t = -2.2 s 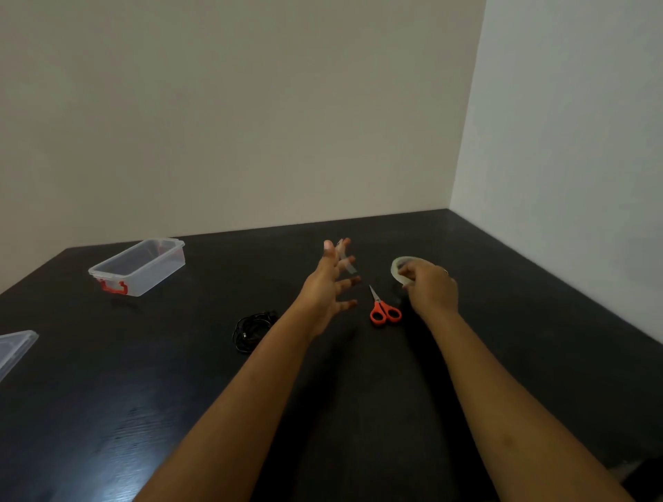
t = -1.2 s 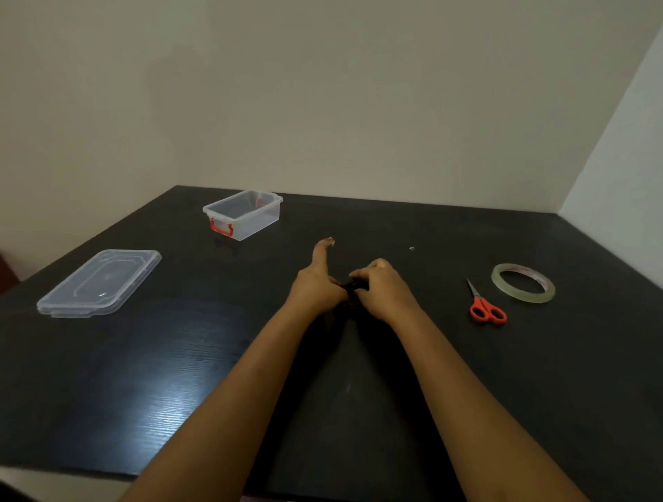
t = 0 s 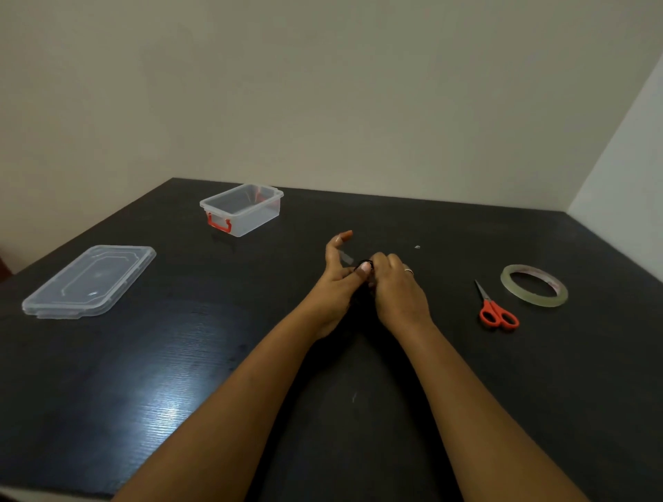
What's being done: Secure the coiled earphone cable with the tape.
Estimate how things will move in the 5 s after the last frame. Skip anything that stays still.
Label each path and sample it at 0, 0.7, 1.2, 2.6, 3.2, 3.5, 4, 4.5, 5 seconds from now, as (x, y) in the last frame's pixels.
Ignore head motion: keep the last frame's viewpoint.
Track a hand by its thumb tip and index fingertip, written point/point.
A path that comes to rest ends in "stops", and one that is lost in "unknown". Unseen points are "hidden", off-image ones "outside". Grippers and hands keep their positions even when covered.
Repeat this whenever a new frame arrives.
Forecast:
strip of clear tape: (345, 257) (361, 261) (365, 248) hidden hidden hidden hidden hidden hidden
coiled black earphone cable: (365, 279) (373, 300) (368, 294) (355, 274) (357, 274) (351, 278) (350, 280) stops
left hand: (370, 268)/(358, 230) (369, 275)/(380, 237) (357, 270)/(362, 229) (353, 254)/(363, 239) (342, 243)/(346, 243) (344, 257)/(334, 254) (348, 260)/(353, 260) (340, 260)/(349, 258) (341, 264)/(358, 267)
right hand: (369, 275)/(371, 264) (361, 259)/(356, 252) (369, 255)/(367, 250) (370, 265)/(365, 256) (370, 276)/(371, 277) (365, 277)/(366, 279) (360, 274)/(362, 278) (356, 273)/(353, 269) (360, 277)/(351, 270)

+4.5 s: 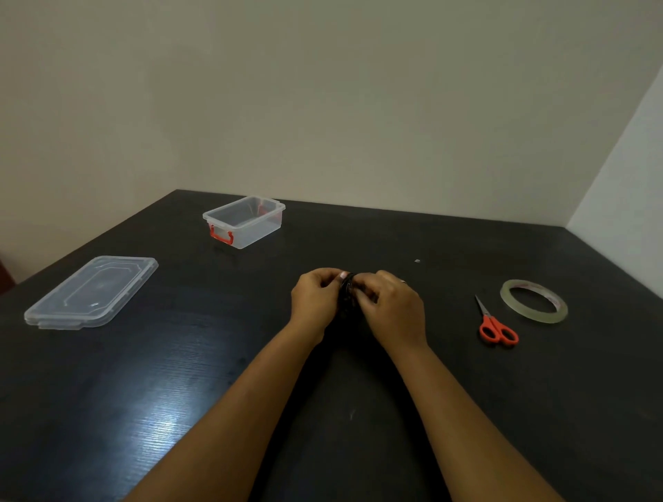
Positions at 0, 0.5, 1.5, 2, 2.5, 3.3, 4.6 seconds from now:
coiled black earphone cable: (347, 293) (345, 296) (334, 284) (354, 296) (344, 295) (338, 284) (360, 289)
left hand: (341, 274)/(350, 271) (341, 277)/(358, 281) (322, 270)/(327, 261) (358, 288)/(371, 274) (338, 273)/(350, 269) (332, 270)/(345, 257) (355, 272)/(374, 264)
right hand: (356, 287)/(353, 283) (360, 291)/(351, 283) (353, 287)/(348, 281) (357, 284)/(354, 278) (359, 272)/(351, 259) (340, 290)/(350, 283) (367, 280)/(368, 268)

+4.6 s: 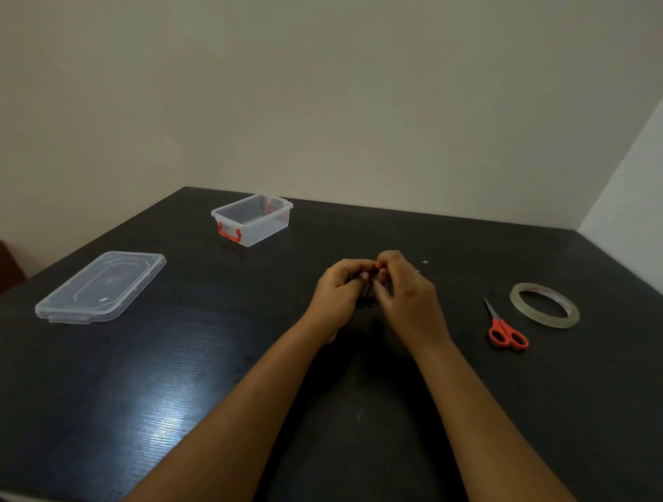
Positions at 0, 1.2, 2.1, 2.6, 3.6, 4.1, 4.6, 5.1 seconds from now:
coiled black earphone cable: (368, 290) (373, 290) (372, 289) (373, 289) (377, 295) (366, 297) (365, 302) (367, 304)
left hand: (363, 272)/(383, 265) (361, 277)/(376, 266) (376, 282)/(386, 274) (375, 285)/(370, 255) (367, 272)/(377, 263) (354, 262)/(365, 264) (358, 266)/(366, 269) (359, 276)/(374, 271)
right hand: (375, 280)/(377, 269) (364, 296)/(372, 272) (378, 284)/(378, 268) (377, 289)/(371, 253) (382, 279)/(375, 270) (371, 284)/(360, 268) (380, 281)/(367, 274) (379, 280)/(366, 267)

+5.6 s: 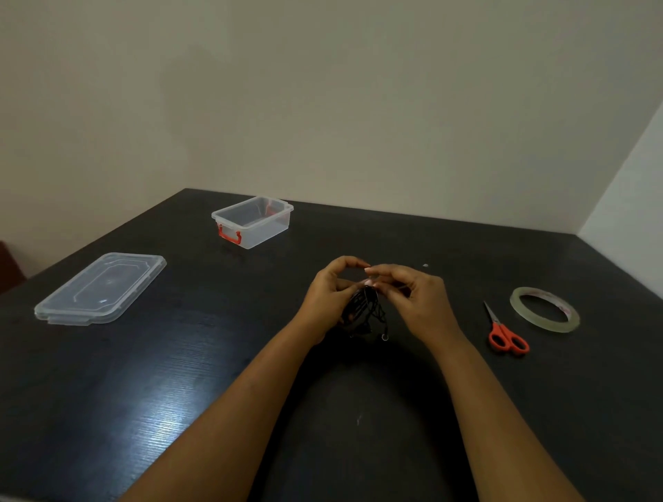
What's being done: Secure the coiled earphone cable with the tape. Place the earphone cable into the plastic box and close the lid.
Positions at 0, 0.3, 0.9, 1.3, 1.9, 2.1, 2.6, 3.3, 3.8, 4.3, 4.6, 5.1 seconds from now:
strip of clear tape: (369, 282) (369, 281) hidden hidden hidden hidden hidden hidden (371, 261) (369, 258) (335, 218) (264, 180)
coiled black earphone cable: (364, 309) (363, 309) (368, 302) (370, 297) (369, 302) (369, 299) (369, 301) (378, 289) (368, 285) (363, 282) (331, 242) (258, 196)
left hand: (362, 282)/(370, 267) (360, 282)/(367, 265) (354, 260)/(367, 273) (375, 278)/(378, 273) (366, 272)/(372, 270) (365, 270)/(374, 270) (366, 268)/(364, 262) (378, 279)/(373, 260) (357, 271)/(354, 261) (348, 268)/(351, 259) (311, 232)/(316, 226) (243, 206)/(238, 197)
right hand: (376, 285)/(366, 268) (375, 285)/(366, 263) (379, 279)/(379, 279) (385, 275)/(378, 267) (372, 282)/(372, 269) (372, 281)/(368, 264) (371, 280)/(367, 272) (383, 278)/(387, 276) (388, 271)/(381, 269) (374, 281)/(374, 264) (340, 241)/(340, 226) (269, 198)/(268, 189)

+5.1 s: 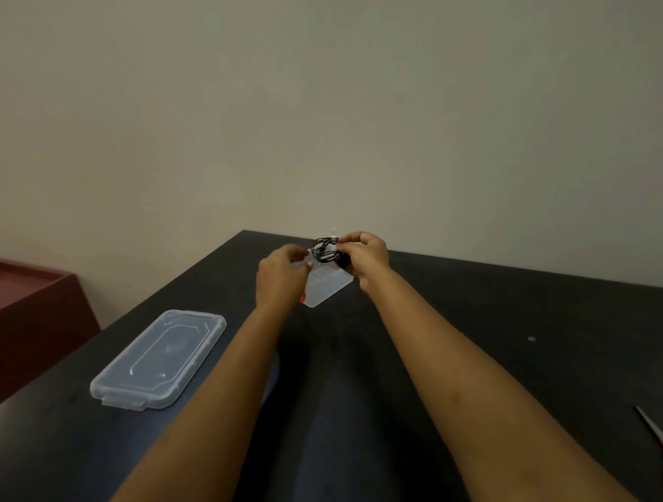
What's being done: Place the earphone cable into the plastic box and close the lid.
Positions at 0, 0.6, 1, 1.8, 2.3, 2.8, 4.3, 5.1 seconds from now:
strip of clear tape: (334, 232) (369, 229) (464, 296) hidden hidden hidden hidden hidden
coiled black earphone cable: (328, 250) (363, 249) (479, 335) (489, 464) stops
clear plastic box with red latches: (322, 276) (339, 279) (467, 403) (519, 476) stops
clear plastic lid: (162, 357) (162, 357) (162, 357) (162, 357) (161, 357) (244, 331) (486, 404) (485, 403)
left hand: (310, 260)/(304, 250) (333, 292)/(328, 283) (422, 412)/(431, 409) (387, 447)/(390, 387) (189, 390)/(125, 358) (217, 379)/(186, 356) (431, 405)/(401, 396) (408, 386)/(401, 393)
right hand: (338, 251)/(339, 242) (371, 248)/(372, 240) (481, 326)/(481, 309) (480, 402)/(473, 379) (249, 400)/(234, 400) (306, 324)/(322, 313) (567, 440)/(555, 429) (566, 420)/(562, 411)

